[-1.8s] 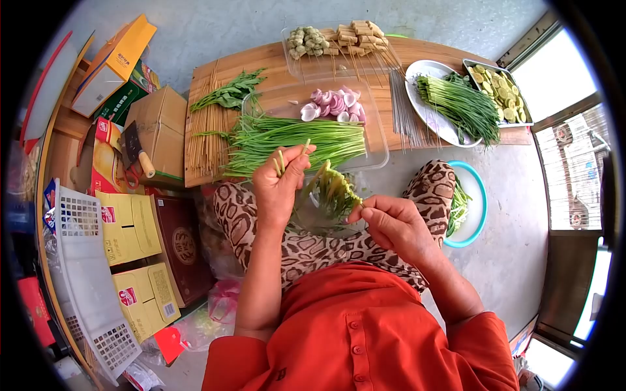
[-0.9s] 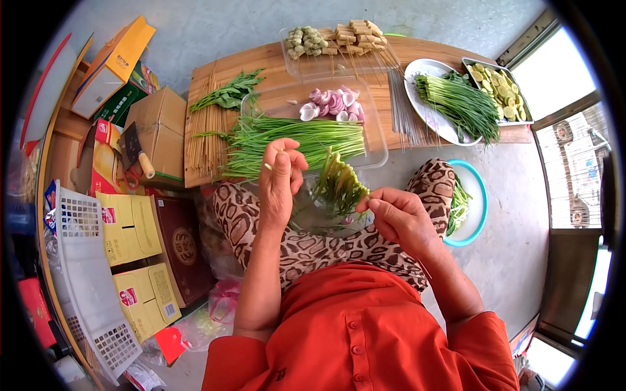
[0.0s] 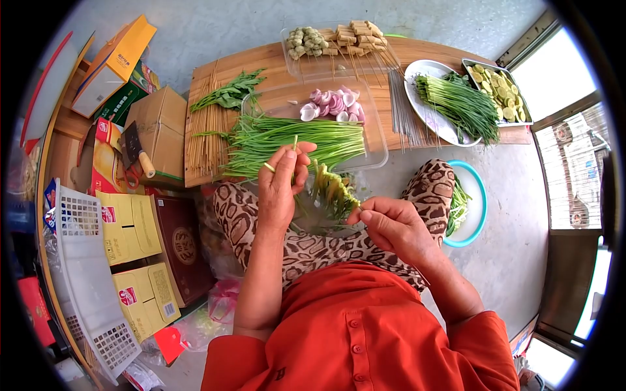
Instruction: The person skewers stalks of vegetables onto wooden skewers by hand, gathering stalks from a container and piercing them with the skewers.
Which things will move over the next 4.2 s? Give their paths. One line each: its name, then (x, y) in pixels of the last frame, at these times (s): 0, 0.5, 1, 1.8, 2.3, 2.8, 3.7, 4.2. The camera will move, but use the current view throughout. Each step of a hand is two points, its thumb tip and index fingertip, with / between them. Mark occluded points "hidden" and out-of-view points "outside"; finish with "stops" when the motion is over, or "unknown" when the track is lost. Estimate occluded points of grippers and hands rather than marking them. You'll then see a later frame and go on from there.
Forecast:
skewer loaded with green chives: (334, 190) hidden hidden hidden (334, 190) (345, 182) (339, 185) (336, 186)
left hand: (291, 151)/(311, 146) (292, 151)/(311, 148) (291, 151)/(312, 149) (295, 154)/(308, 154) (309, 160)/(319, 160) (287, 155)/(296, 147) (289, 151)/(299, 150) (294, 150)/(301, 144)

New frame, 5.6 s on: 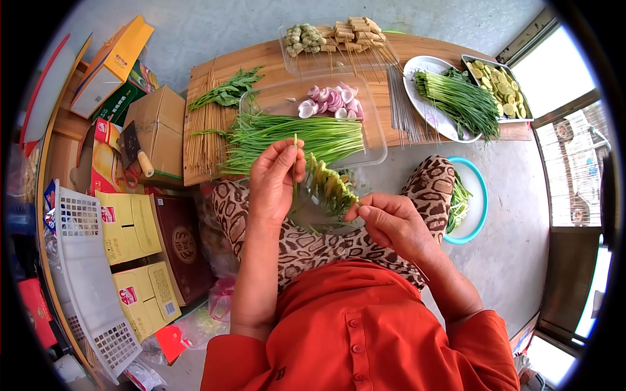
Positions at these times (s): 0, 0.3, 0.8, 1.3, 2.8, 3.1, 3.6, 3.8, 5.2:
skewer loaded with green chives: hidden (333, 184) (356, 183) (388, 185) (395, 176) (373, 179) (358, 183) stops
small bunch of chive stalks: (294, 172) (307, 173) hidden hidden hidden hidden hidden hidden hidden
pair of chive stalks: hidden hidden hidden hidden (310, 78) (314, 162) (313, 172) (311, 172) (312, 166)
left hand: (290, 147)/(298, 142) (301, 154)/(308, 149) (338, 159)/(343, 154) (328, 134)/(331, 130) (321, 66)/(320, 59) (322, 133)/(319, 130) (317, 143)/(319, 140) stops

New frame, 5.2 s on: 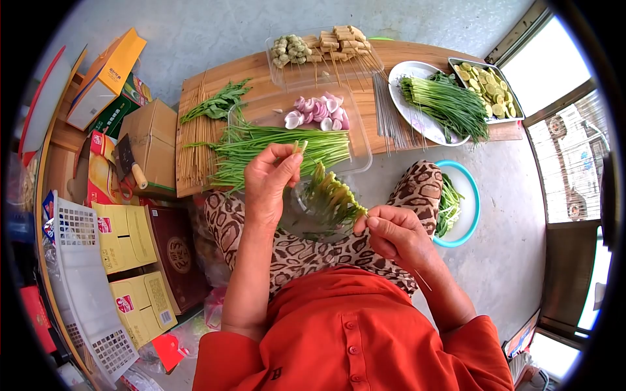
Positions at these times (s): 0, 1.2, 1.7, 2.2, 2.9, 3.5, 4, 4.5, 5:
skewer loaded with green chives: (335, 194) (334, 193) (333, 193) (334, 193) (331, 176) (341, 170) (364, 158) (522, 61) (444, 105)
pair of chive stalks: (291, 177) (294, 181) (295, 180) (297, 177) (302, 168) hidden hidden hidden hidden
left hand: (298, 155)/(298, 154) (299, 158)/(306, 151) (300, 158)/(305, 150) (303, 158)/(304, 151) (305, 157)/(316, 149) (316, 153)/(322, 144) (304, 137)/(312, 131) (264, 178)/(271, 177) (286, 221)/(291, 221)
right hand: (373, 219)/(358, 229) (372, 219)/(358, 229) (371, 219)/(357, 229) (371, 218)/(357, 229) (375, 199)/(358, 215) (392, 179)/(376, 197) (426, 165)/(413, 176) (546, 80)/(534, 73) (419, 108)/(416, 111)

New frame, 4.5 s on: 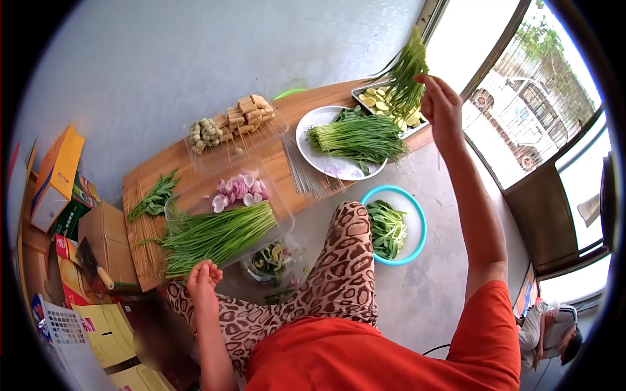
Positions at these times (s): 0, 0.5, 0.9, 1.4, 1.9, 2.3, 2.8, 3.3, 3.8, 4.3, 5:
skewer loaded with green chives: (408, 70) (354, 140) stops
left hand: (204, 264)/(210, 262) (233, 296)/(238, 295) (245, 292)/(249, 290) (245, 293)/(248, 290) (242, 283)/(246, 280) (247, 284)/(250, 282) (249, 284)/(252, 283) (249, 284)/(253, 283) (249, 285)/(253, 284) (251, 283)/(253, 283) (257, 287)/(259, 285)
right hand: (426, 82)/(412, 83) (327, 154)/(327, 158) (327, 156)/(329, 158) (315, 179)/(312, 176) outside outside (395, 354)/outside (371, 343)/(330, 386) (383, 360)/outside (272, 232)/(273, 253) (283, 175)/(282, 181)

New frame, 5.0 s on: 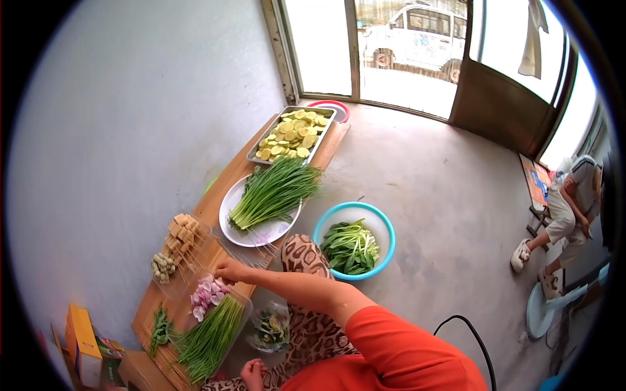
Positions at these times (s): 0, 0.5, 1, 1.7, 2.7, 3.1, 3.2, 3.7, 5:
thin skewer: hidden hidden hidden hidden (235, 278) (222, 350) (214, 350) (207, 310) (223, 275)
left hand: (256, 361)/(259, 359) (245, 354)/(247, 350) (229, 352)/(232, 349) (175, 332)/(177, 329) (180, 329)/(181, 327) (175, 326)/(183, 321) (176, 327)/(184, 324) (184, 325)/(191, 322) (204, 301)/(202, 298)
right hand: (214, 274)/(217, 279) (241, 278)/(243, 283) (242, 277)/(242, 277) (247, 265)/(251, 261) (234, 278)/(238, 281) (240, 360)/(245, 360) (241, 366)/(246, 364) (191, 310)/(193, 314) (197, 270)/(196, 275)

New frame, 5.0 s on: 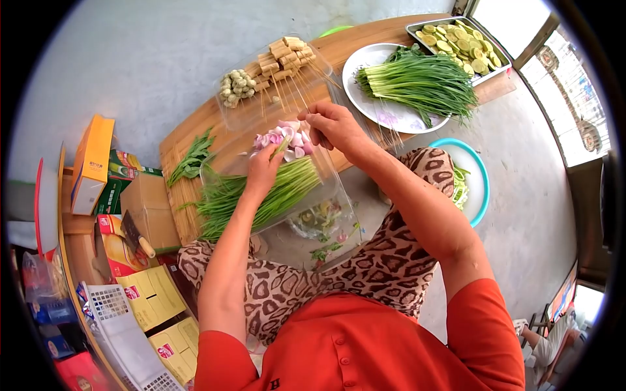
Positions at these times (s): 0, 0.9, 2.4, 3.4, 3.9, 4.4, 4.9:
thin skewer: (342, 143) (302, 206) hidden (293, 198) stops
few long green chive stalks: (264, 168) (225, 208) (233, 201) stops
left hand: (279, 154)/(278, 149) (213, 172)/(218, 169) (228, 167)/(229, 164) (228, 166)/(237, 162) (224, 165)/(232, 162) (227, 167)/(229, 165) (229, 167)/(230, 165)
right hand: (308, 116)/(300, 121) (266, 174)/(260, 178) unknown

